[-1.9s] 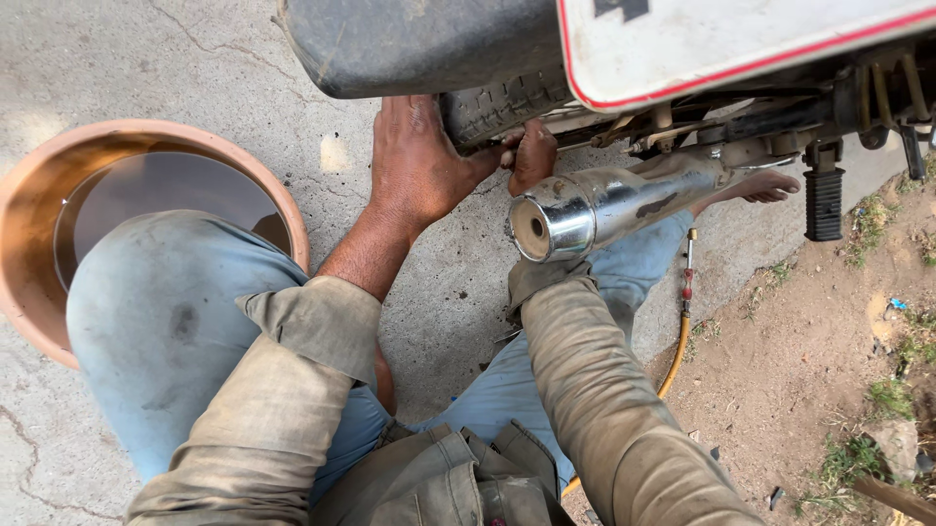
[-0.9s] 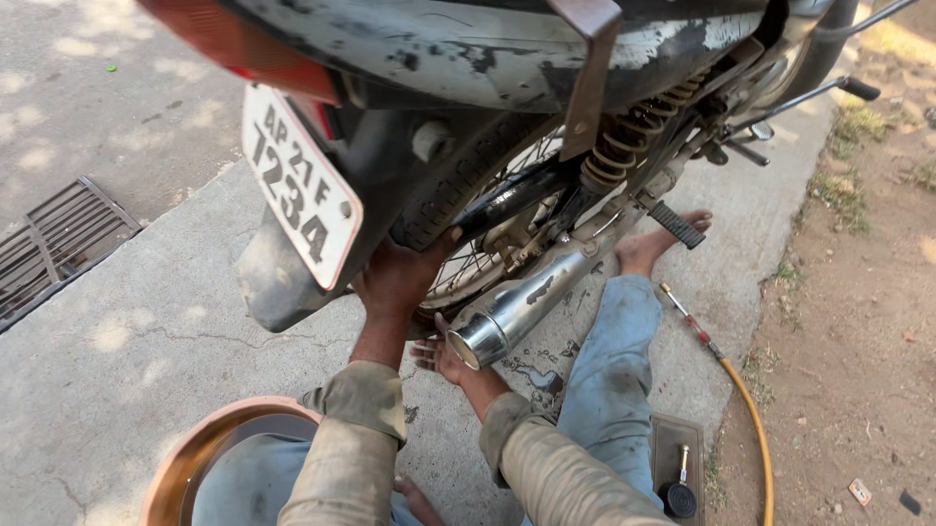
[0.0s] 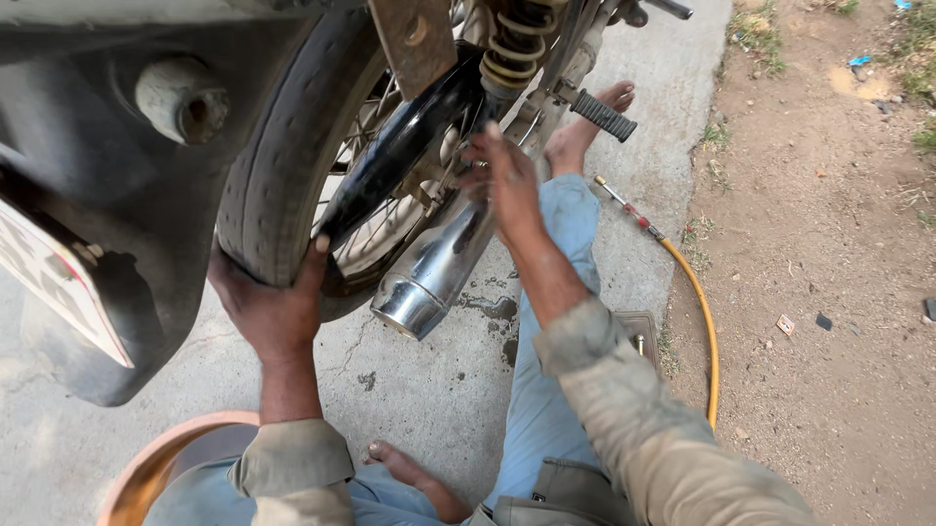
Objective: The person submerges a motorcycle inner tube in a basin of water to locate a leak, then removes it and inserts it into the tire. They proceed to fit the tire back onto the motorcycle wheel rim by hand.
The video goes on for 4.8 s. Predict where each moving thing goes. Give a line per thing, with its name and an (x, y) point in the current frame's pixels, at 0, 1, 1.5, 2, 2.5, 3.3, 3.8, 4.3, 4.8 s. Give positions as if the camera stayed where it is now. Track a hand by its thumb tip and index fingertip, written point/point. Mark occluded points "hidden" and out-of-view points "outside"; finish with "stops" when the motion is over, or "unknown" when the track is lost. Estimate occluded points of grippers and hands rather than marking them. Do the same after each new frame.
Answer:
black rubber inner tube: (398, 146) (374, 220) (359, 210) (383, 175) (350, 175) (375, 137) (389, 133) (382, 151) (363, 159)
motorcycle rear wheel with tire: (344, 139) (323, 140) (332, 157) (315, 197) (307, 205) (310, 187) (313, 190) (310, 195) (294, 196)
left hand: (328, 241)/(223, 230) (309, 314)/(252, 297) (295, 253)/(216, 225) (292, 249)/(209, 233) (284, 261)/(201, 241) (364, 302)/(353, 261) (363, 292)/(344, 256) (372, 295)/(355, 250) (369, 284)/(358, 252)
right hand: (500, 134)/(478, 148) (395, 240)/(363, 270) (382, 181)/(362, 181) (505, 122)/(472, 100) (404, 97)/(387, 99) (374, 170)/(394, 164) (387, 321)/(382, 306) (356, 305)/(352, 287) (348, 304)/(345, 283)

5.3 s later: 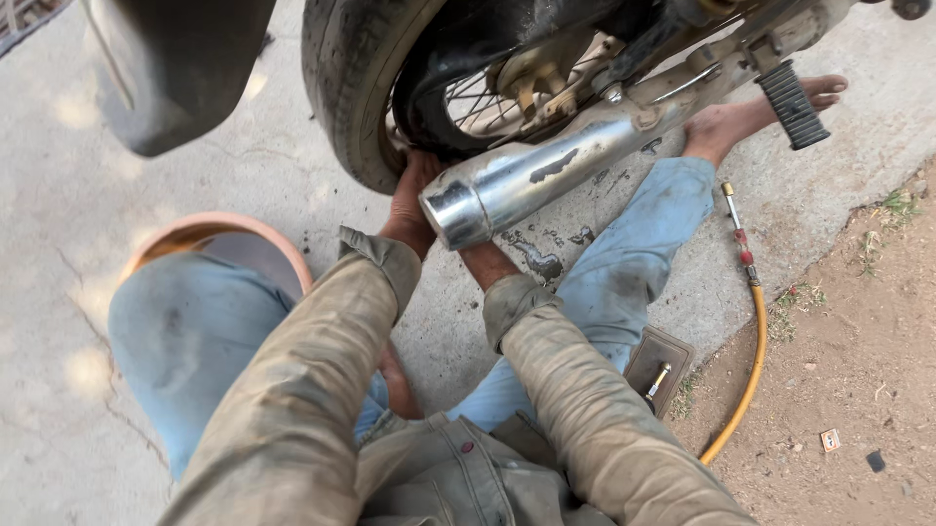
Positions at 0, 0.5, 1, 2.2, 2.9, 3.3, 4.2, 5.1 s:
black rubber inner tube: (468, 51) (462, 47) (455, 65) (532, 80) (580, 82) (541, 107) hidden hidden
motorcycle rear wheel with tire: (409, 73) (411, 70) (404, 91) (461, 73) (490, 119) (498, 132) (517, 126) (549, 128)
left hand: (428, 191)/(440, 156) (408, 154)/(436, 136) (454, 204)/(445, 167) (453, 191)/(449, 178) (480, 182)/(475, 172) (464, 195)/(469, 186) (470, 191)/(474, 186) (467, 197)/(493, 179)
right hand: (423, 180)/(433, 158) (444, 165)/(458, 140) (433, 150)/(431, 165) (452, 185)/(458, 165) (480, 184)/(484, 156) (490, 166)/(496, 148) (493, 192)/(503, 181) (534, 171)/(547, 145)

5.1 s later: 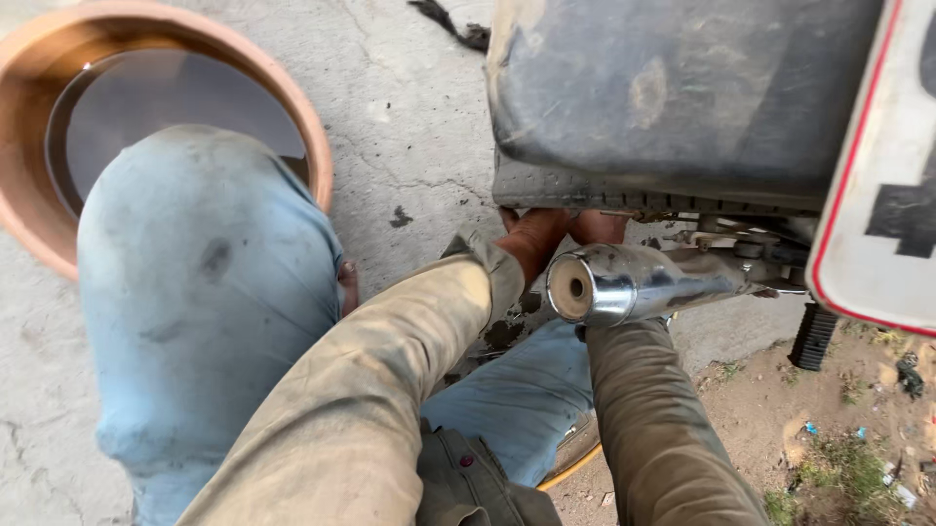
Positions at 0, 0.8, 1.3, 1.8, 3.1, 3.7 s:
black rubber inner tube: hidden hidden (676, 172) (647, 167) (620, 102) (608, 134)
motorcycle rear wheel with tire: (614, 199) (591, 169) (594, 139) (594, 139) (576, 52) (557, 75)
left hand: (504, 205)/(531, 200) (523, 208)/(549, 195) (549, 222)/(561, 205) (463, 228)/(436, 216) (576, 147)/(626, 26) (553, 199)/(551, 127)
right hand: (559, 211)/(583, 194) (542, 211)/(552, 196) (550, 192)/(564, 175) (494, 247)/(506, 226) (657, 179)/(657, 157) (670, 202)/(660, 192)

